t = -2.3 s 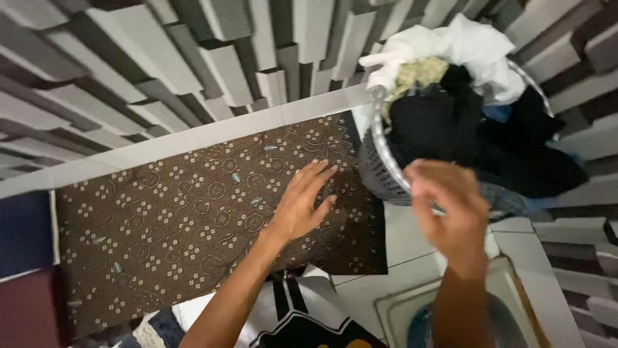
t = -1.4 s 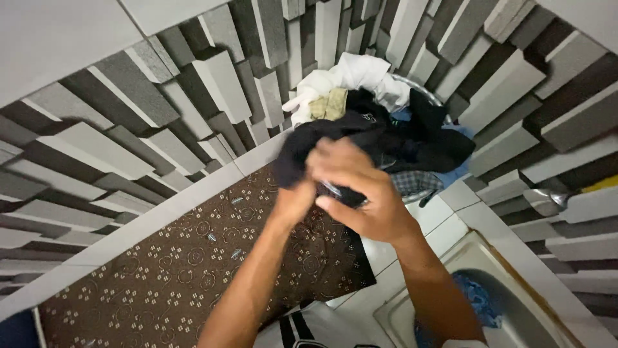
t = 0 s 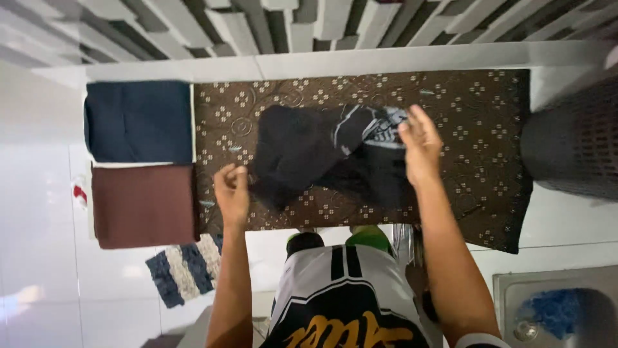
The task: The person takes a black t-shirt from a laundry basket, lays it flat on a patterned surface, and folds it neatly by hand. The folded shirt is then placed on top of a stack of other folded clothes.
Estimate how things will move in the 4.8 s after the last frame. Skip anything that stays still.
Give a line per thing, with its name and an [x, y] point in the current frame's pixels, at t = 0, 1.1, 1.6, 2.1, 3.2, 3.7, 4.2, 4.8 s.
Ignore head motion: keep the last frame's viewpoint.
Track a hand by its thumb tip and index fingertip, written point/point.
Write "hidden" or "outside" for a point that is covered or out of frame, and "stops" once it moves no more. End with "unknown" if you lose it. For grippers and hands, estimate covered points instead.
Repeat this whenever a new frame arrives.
black t-shirt with skeleton print: [328, 153] [345, 171] [339, 172] [336, 170] [367, 167] [415, 136] [374, 171] [366, 184]
left hand: [240, 167]/[232, 165] [253, 223]/[237, 211] [394, 233]/[371, 186] [404, 217]/[386, 178] [275, 147]/[273, 150] [214, 131]/[212, 142] [268, 211]/[257, 220] [240, 218]/[241, 221]
right hand: [401, 126]/[414, 107] [445, 200]/[450, 184] [390, 202]/[384, 195] [409, 167]/[415, 156] [455, 177]/[464, 142] [592, 130]/outside [477, 204]/[479, 177] [352, 142]/[346, 131]

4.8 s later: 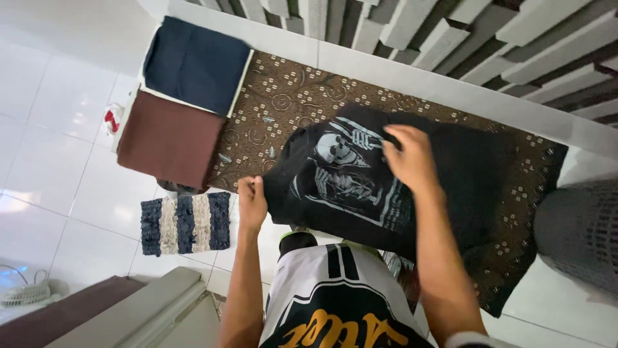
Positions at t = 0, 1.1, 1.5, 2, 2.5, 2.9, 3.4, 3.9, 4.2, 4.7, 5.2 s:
black t-shirt with skeleton print: [386, 184] [381, 183] [379, 185] [382, 179] [408, 199] [408, 239] [410, 222] [492, 161] [437, 111] [394, 92] [490, 119]
left hand: [257, 177]/[256, 181] [278, 196]/[262, 199] [266, 196]/[266, 198] [227, 168]/[234, 169] [423, 147]/[404, 35] [477, 18]/[471, 25] [462, 128]/[454, 92] unknown
right hand: [386, 144]/[385, 130] [305, 124]/[313, 115] [314, 116]/[319, 105] [418, 6]/[422, 19] [437, 50]/[436, 29] [428, 161]/[443, 90] [442, 133]/[439, 116] [611, 100]/[602, 90] [479, 83]/[479, 57] outside outside

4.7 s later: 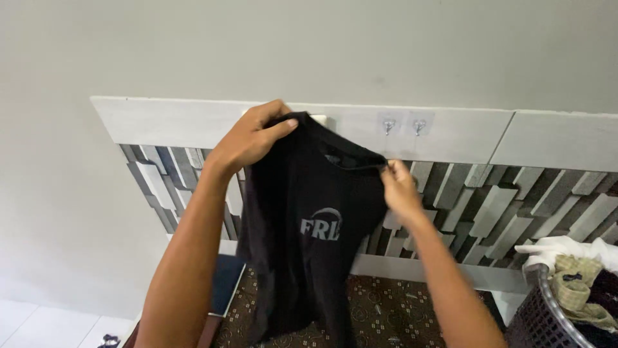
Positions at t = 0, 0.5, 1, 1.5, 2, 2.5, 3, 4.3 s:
black t-shirt with skeleton print: [309, 227] [344, 226] [339, 238] [351, 228] [331, 219] [336, 218] [334, 226] [375, 230]
left hand: [295, 125]/[293, 126] [277, 116]/[279, 125] [282, 145]/[289, 144] [263, 107]/[257, 108] [271, 103]/[261, 109] [268, 104]/[261, 109] [275, 107]/[272, 115] [306, 134]/[298, 141]
right hand: [383, 169]/[376, 168] [418, 141]/[403, 152] [425, 159]/[426, 147] [418, 149]/[412, 148] [430, 141]/[434, 143] [441, 148]/[437, 145] [435, 150]/[449, 153] [504, 152]/[510, 165]

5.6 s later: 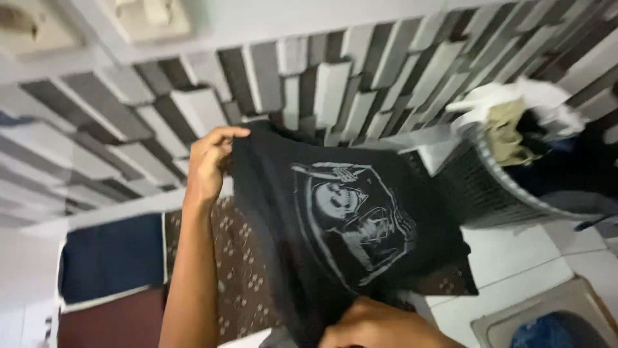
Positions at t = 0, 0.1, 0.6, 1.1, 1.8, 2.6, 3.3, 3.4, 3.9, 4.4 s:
black t-shirt with skeleton print: [348, 217] [327, 216] [288, 206] [290, 207] [298, 214] [306, 214] [307, 213] [302, 215] [321, 219] [323, 231]
left hand: [226, 150]/[244, 133] [219, 165]/[224, 152] [197, 177]/[206, 160] [202, 233]/[187, 216] [200, 290]/[204, 304] [210, 297]/[210, 313] [212, 186]/[197, 179] [216, 177]/[196, 171] [214, 184]/[214, 180] [216, 193]/[210, 180]
right hand: outside [286, 340]/[284, 337] [217, 296]/[213, 285] [283, 251]/[278, 244] [400, 250]/[411, 245] [419, 252]/[427, 256] [373, 157]/[382, 158] [366, 158]/[376, 158] [401, 165]/[404, 158] [396, 171]/[402, 168]

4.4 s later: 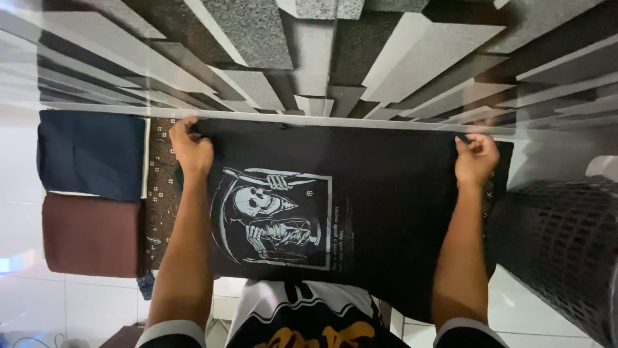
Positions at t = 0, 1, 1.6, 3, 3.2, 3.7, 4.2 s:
black t-shirt with skeleton print: [333, 208] [326, 211] [313, 205] [322, 197] [322, 198] [317, 199] [316, 202]
left hand: [203, 138]/[193, 120] [169, 170]/[163, 176] [165, 242]/[150, 236] [185, 271]/[189, 286] [183, 271]/[181, 282] [180, 269]/[177, 281] [208, 264]/[191, 263]
right hand: [457, 137]/[467, 135] [439, 145]/[451, 143] [425, 207]/[441, 185] [463, 259]/[470, 261] [470, 259]/[491, 267] [468, 284]/[488, 277] [448, 268]/[466, 258]

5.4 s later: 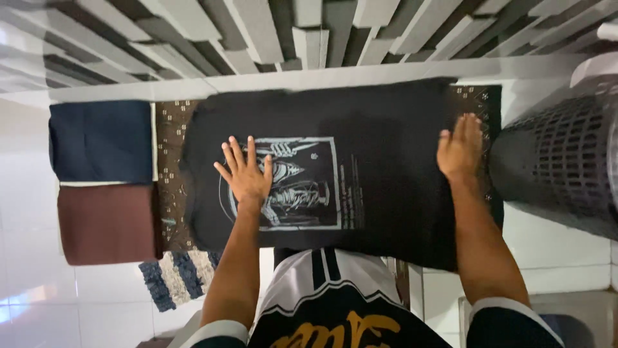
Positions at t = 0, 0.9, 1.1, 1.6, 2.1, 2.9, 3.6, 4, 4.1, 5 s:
black t-shirt with skeleton print: [323, 169] [336, 178] [336, 178] [339, 178] [336, 177] [339, 175] [328, 176] [332, 163] [331, 158] [323, 162]
left hand: [270, 158]/[251, 139] [268, 151]/[244, 132] [270, 144]/[239, 127] [272, 140]/[236, 122] [269, 137]/[231, 121] [281, 137]/[254, 115] [272, 217]/[261, 199] [228, 234]/[219, 213] [220, 235]/[210, 215] [229, 267]/[230, 265]
right hand: [438, 133]/[453, 118] [450, 115]/[465, 100] [407, 136]/[408, 119] [353, 142]/[354, 122] [446, 116]/[462, 106] [328, 170]/[328, 147] [358, 194]/[360, 173] [413, 204]/[418, 184] [436, 201]/[441, 185] [455, 231]/[465, 235]

